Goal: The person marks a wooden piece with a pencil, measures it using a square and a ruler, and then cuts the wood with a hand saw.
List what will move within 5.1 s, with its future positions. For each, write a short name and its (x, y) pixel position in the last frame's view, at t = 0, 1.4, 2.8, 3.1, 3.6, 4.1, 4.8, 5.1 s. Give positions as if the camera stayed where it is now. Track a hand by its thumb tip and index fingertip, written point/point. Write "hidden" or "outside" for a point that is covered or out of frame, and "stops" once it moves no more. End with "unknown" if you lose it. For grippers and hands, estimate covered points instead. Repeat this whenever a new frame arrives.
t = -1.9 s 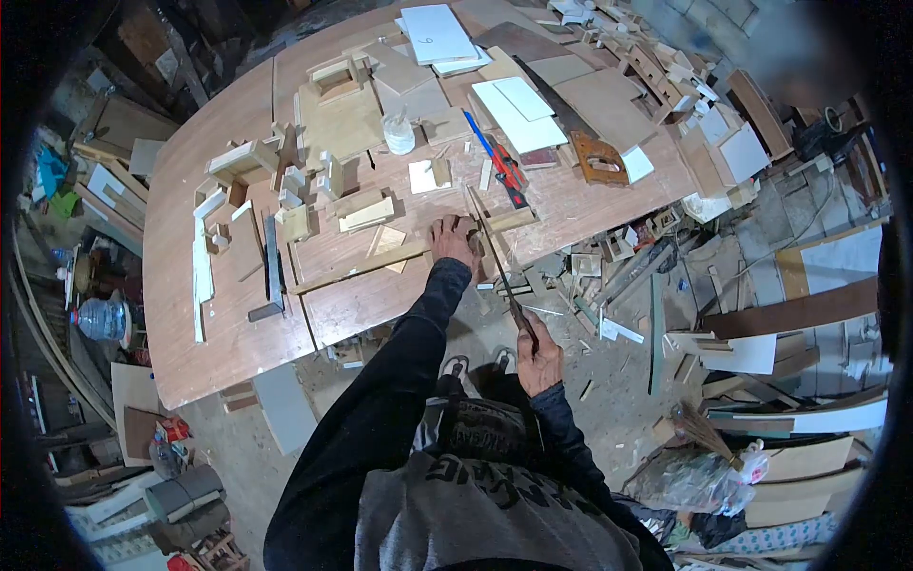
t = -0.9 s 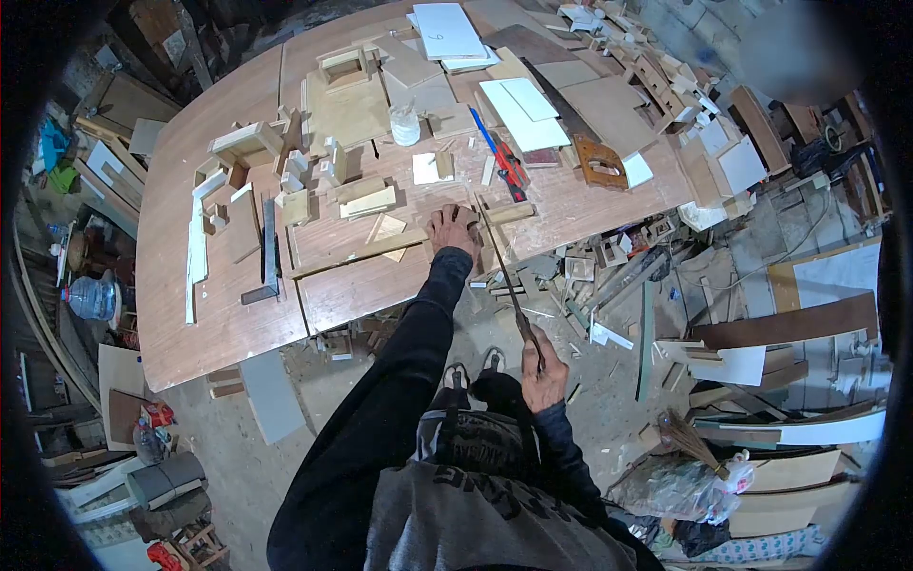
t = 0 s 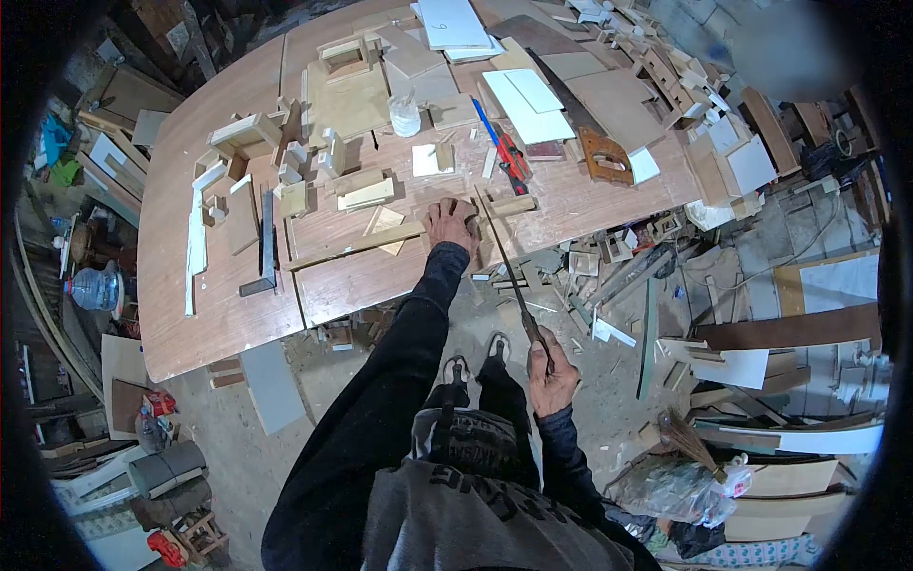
hand saw with dark brown handle: (515, 287) (517, 289) (518, 281) (518, 288) (511, 271) (511, 269) (508, 270) (512, 281)
left hand: (473, 225)/(466, 206) (474, 206)/(468, 201) (473, 209)/(468, 201) (474, 209)/(469, 202) (476, 204)/(470, 199) (473, 218)/(466, 206) (471, 221)/(466, 204) (472, 226)/(467, 205)
right hand: (542, 346)/(546, 329) (543, 343)/(545, 326) (540, 333)/(541, 316) (540, 340)/(543, 322) (533, 325)/(538, 308) (529, 320)/(533, 303) (528, 320)/(532, 302) (532, 332)/(535, 314)

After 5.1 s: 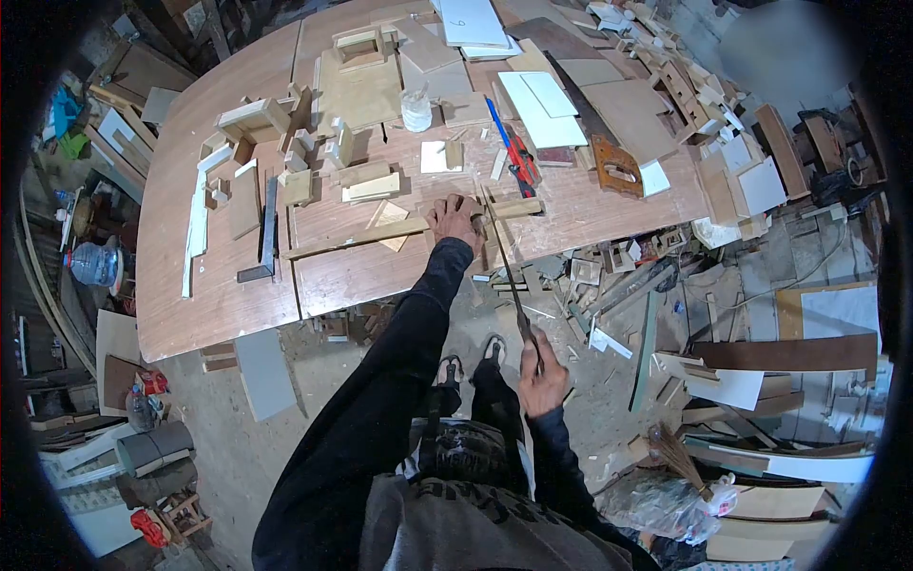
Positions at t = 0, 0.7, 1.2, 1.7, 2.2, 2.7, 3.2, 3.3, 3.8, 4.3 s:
hand saw with dark brown handle: (514, 287) (519, 291) (512, 274) (513, 291) (520, 299) (509, 264) (511, 274) (515, 287) (514, 286) (504, 267)
right hand: (530, 341)/(535, 322) (544, 352)/(547, 334) (530, 334)/(535, 316) (529, 351)/(535, 329) (538, 360)/(544, 338) (531, 325)/(534, 309) (529, 334)/(533, 318) (532, 347)/(535, 332) (530, 346)/(534, 329) (521, 322)/(524, 307)

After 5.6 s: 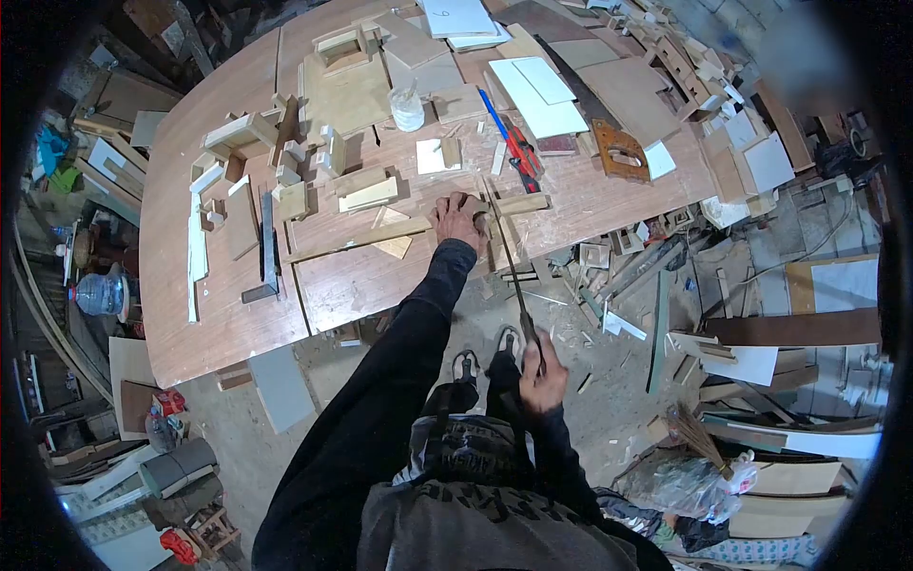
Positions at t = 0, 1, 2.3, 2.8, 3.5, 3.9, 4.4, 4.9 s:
hand saw with dark brown handle: (515, 278) (504, 238) (500, 229) (502, 233) (507, 260) (507, 266) (500, 235) (504, 244)
right hand: (532, 340)/(538, 320) (523, 303)/(528, 285) (518, 295)/(527, 277) (520, 299)/(528, 281) (521, 315)/(527, 297) (522, 322)/(529, 301) (517, 302)/(524, 284) (520, 305)/(527, 287)

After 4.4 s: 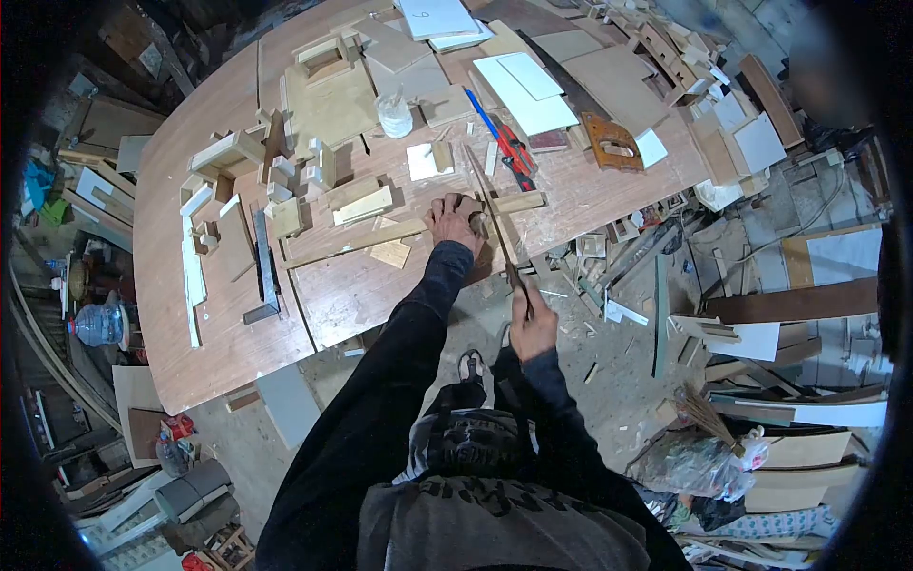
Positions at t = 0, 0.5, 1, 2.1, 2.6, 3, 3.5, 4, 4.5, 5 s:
hand saw with dark brown handle: (501, 238) (505, 247) (511, 264) (523, 287) (558, 238) (545, 133) (532, 124) stops
left hand: (477, 229)/(469, 204) (479, 228)/(478, 208) (476, 224)/(474, 206) (477, 223)/(475, 200) (477, 218)/(470, 197) (510, 178)/(501, 164) (516, 167)/(498, 161) (516, 168)/(493, 157) (527, 172)/(501, 171) (520, 173)/(502, 178)
right hand: (522, 305)/(528, 286) (525, 307)/(531, 288) (528, 327)/(536, 309) (545, 349)/(546, 335) (565, 304)/(573, 286) (553, 193)/(568, 166) (548, 179)/(552, 151) (552, 192)/(551, 183) (536, 206)/(539, 193) (537, 197)/(539, 184)

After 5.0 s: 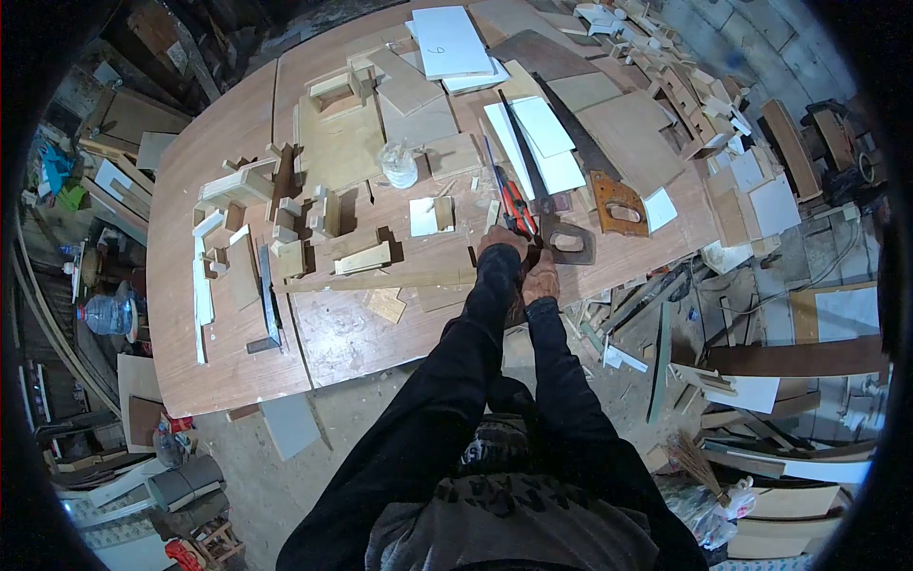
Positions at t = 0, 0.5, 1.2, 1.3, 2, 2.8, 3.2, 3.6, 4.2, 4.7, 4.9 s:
long narrow wooden strip: (404, 280) (398, 279) (395, 280) (404, 284) (409, 298) stops
blue and red hacksaw: (505, 194) (510, 198) (502, 263) (497, 275) (496, 294) (497, 304) (491, 314) (488, 315) (486, 304) stops
left hand: (519, 237)/(502, 239) (498, 234)/(492, 228) (445, 293)/(443, 268) (452, 291)/(453, 272) (457, 297)/(458, 274) (465, 299)/(465, 279) stops
right hand: (534, 263)/(537, 249) (522, 251)/(530, 248) (506, 317)/(503, 317) (502, 327)/(502, 317) (503, 350)/(507, 340) (496, 361)/(508, 345) (498, 376)/(512, 342) (495, 380)/(501, 343) (487, 362)/(497, 323) (483, 368)/(503, 333) (487, 370)/(497, 333)

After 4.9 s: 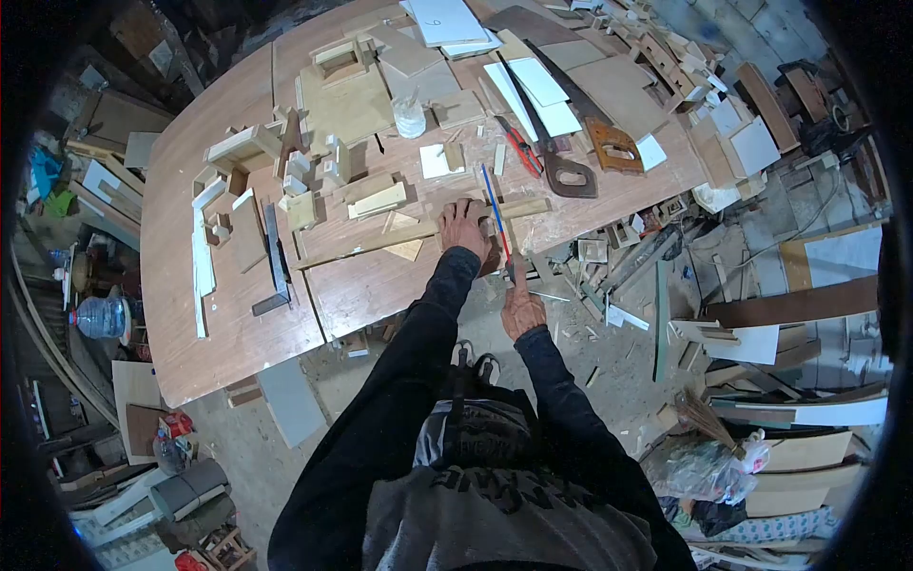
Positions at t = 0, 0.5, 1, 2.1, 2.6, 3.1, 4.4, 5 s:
blue and red hacksaw: (504, 234) (507, 240) (505, 236) (506, 237) (499, 215) (505, 236) (499, 219) (504, 224)

